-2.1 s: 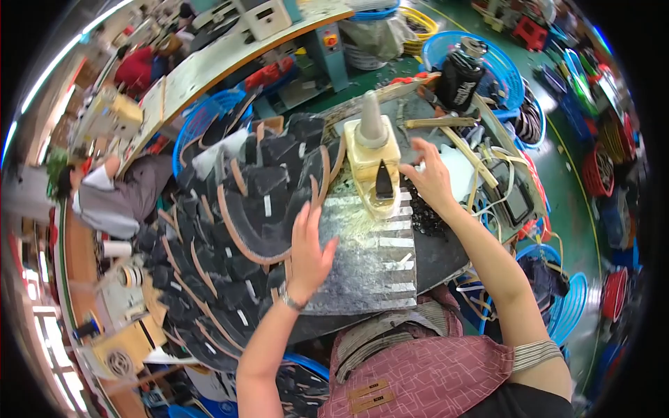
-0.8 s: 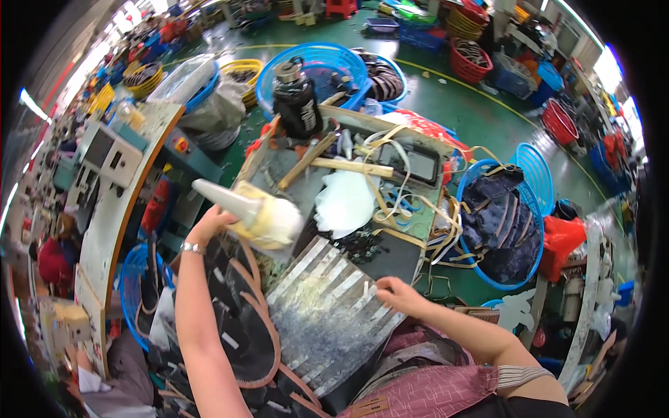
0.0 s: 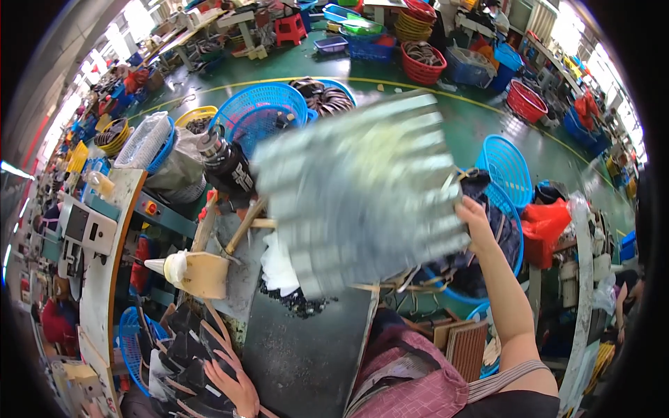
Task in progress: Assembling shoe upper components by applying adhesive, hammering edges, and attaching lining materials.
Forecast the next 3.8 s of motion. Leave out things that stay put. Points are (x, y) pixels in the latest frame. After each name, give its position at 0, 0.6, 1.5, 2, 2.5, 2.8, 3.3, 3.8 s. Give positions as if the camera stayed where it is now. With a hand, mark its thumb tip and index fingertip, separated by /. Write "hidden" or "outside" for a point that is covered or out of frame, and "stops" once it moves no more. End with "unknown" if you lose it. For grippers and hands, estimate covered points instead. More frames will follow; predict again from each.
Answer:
striped glue-stained board: (358, 191) (312, 141) hidden hidden hidden hidden hidden hidden
left hand: (234, 370)/(212, 361) (329, 373)/(307, 360) (295, 346)/(267, 338) (340, 395)/(311, 382) (316, 386)/(290, 368) (331, 377)/(314, 346) (358, 387)/(337, 377) (357, 399)/(339, 377)
right hand: (454, 208)/(446, 197) (353, 155)/(348, 151) (443, 331)/(441, 329) (432, 339)/(428, 330) (404, 306)/(397, 305) (343, 374)/(322, 362) (362, 403)/(357, 407) (359, 388)/(345, 394)

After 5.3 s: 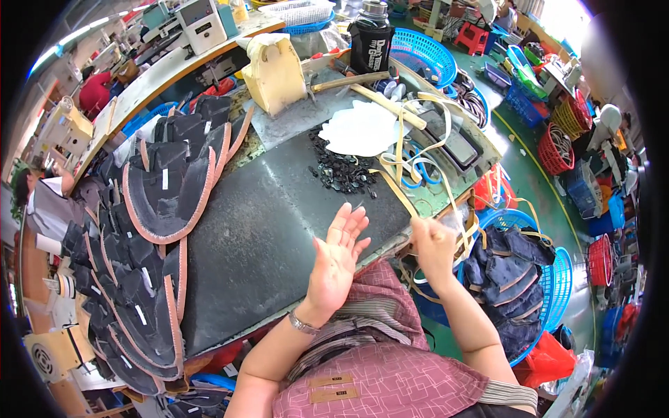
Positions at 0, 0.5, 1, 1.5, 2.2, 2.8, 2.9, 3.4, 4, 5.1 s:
left hand: (316, 239)/(349, 204) (409, 299)/(417, 269) (406, 290)/(417, 263) (397, 284)/(408, 256) (445, 269)/(437, 232) (450, 271)/(441, 244) (432, 248)/(436, 248) (442, 334)/(426, 329) (446, 311)/(435, 320) (463, 262)/(466, 261)
right hand: (416, 217)/(409, 226) (429, 247)/(419, 263) (430, 249)/(410, 256) (417, 244)/(398, 248) (414, 301)/(422, 253) (430, 305)/(430, 258) (406, 317)/(410, 284) (417, 335)/(401, 336) (415, 353)/(399, 343) (491, 251)/(468, 288)

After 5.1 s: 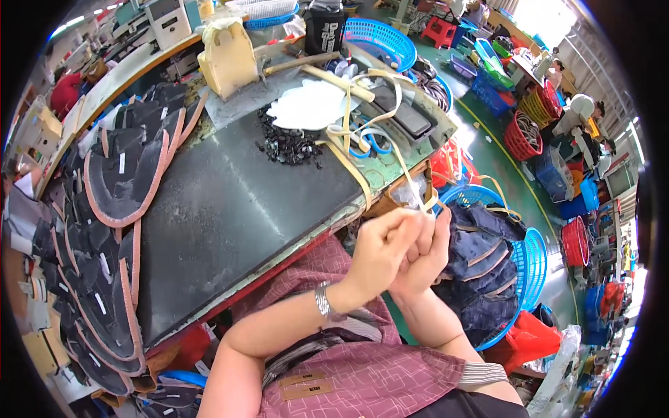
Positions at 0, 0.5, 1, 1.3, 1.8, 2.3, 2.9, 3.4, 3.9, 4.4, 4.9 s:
steel hammer with pale wooden handle: (338, 83) (338, 83) (338, 83) (338, 83) (338, 83) (338, 83) (338, 83) (337, 76) (330, 38) (299, 9) (193, 67)
black shoe upper with tan trim: (122, 176) (122, 176) (122, 176) (122, 176) (122, 176) (122, 176) (122, 176) (122, 176) (127, 172) (114, 182) (136, 212)
left hand: (416, 218)/(422, 221) (415, 242)/(407, 204) (425, 283)/(435, 234) (379, 248)/(393, 228) (362, 258)/(394, 217) unknown
right hand: (449, 210)/(427, 250) (441, 185)/(438, 229) (440, 215)/(394, 206) (373, 242)/(364, 227) (341, 74)/(340, 69) (344, 86)/(361, 97) (339, 57)/(342, 58) (322, 73)/(327, 67) (316, 46)/(323, 41) outside (226, 55)/(235, 63)

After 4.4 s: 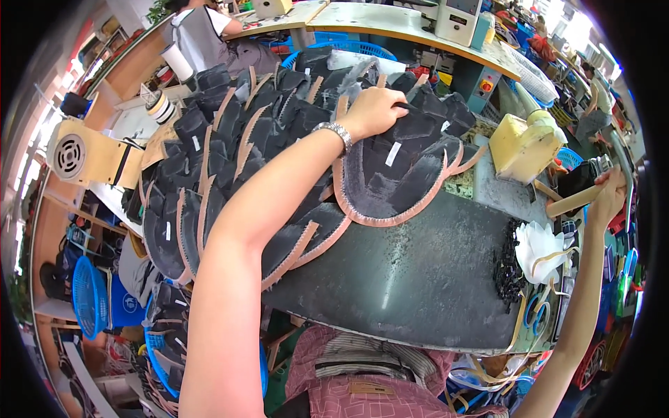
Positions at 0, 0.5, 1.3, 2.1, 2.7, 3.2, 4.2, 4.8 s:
steel hammer with pale wooden handle: (598, 191) (575, 246) (464, 356) (465, 346) (459, 347) (464, 344) (500, 344) (479, 344)
black shoe upper with tan trim: (391, 167) (487, 343) (420, 347) (413, 347) (417, 355) (417, 356) (431, 362) (417, 352)
left hand: (407, 113)/(403, 107) (468, 246)/(480, 204) (423, 305)/(428, 300) (412, 320)/(421, 310) (413, 329)/(420, 320) (410, 333)/(420, 317) (446, 326)/(450, 323) (424, 324)/(434, 317)
right hand: (614, 167)/(606, 165) (575, 234)/(568, 234) (453, 352)/(457, 333) (450, 343)/(454, 322) (457, 335)/(460, 317) (451, 337)/(456, 321) (475, 353)/(474, 345) (469, 343)/(475, 324)

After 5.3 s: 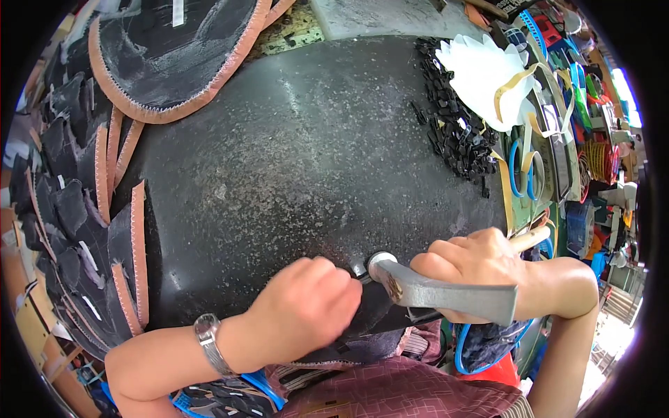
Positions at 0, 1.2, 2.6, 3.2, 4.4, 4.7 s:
steel hammer with pale wooden handle: (447, 293) (430, 341) (394, 346) (401, 338) (382, 344) (382, 342)
black shoe upper with tan trim: (371, 319) (367, 319) (378, 327) (369, 330) (381, 324) (389, 317)
left hand: (344, 306)/(336, 302) (318, 328)/(316, 308) (307, 337)/(308, 316) (300, 339)/(297, 318) (313, 332)/(304, 318) (319, 335)/(311, 320)
right hand: (432, 295)/(427, 271) (421, 348)/(420, 332) (386, 343)/(381, 327) (399, 334)/(373, 316) (376, 338)/(366, 323) (376, 335)/(366, 319)

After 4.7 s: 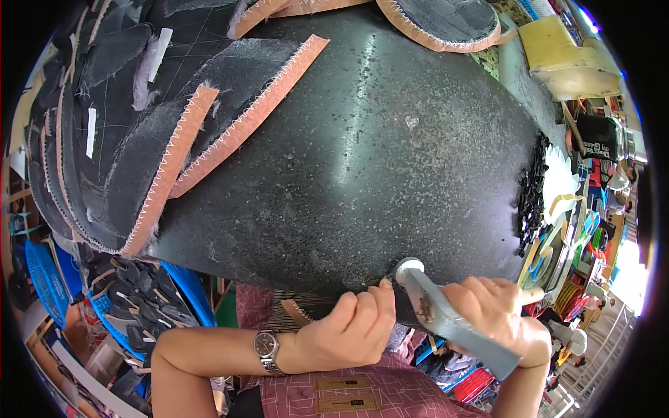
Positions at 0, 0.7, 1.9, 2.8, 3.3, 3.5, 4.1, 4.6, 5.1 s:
steel hammer with pale wooden handle: (455, 322) (455, 309) (511, 65) (445, 4) (568, 278) (461, 322) (476, 311) stops
black shoe upper with tan trim: (400, 313) (356, 306) (473, 112) (481, 112) stops
black shoe upper with tan trim: (441, 19) (441, 19) outside hidden (426, 295) (395, 301) (390, 312) (397, 319) (405, 320)
left hand: (374, 303)/(380, 284) (376, 336)/(388, 306) unknown
right hand: (445, 316)/(455, 297) (444, 315)/(443, 287) (494, 61)/(489, 70) outside (543, 286)/(546, 268) (450, 322)/(459, 305) (458, 310)/(471, 291) (464, 310)/(470, 286) (466, 306)/(471, 281)

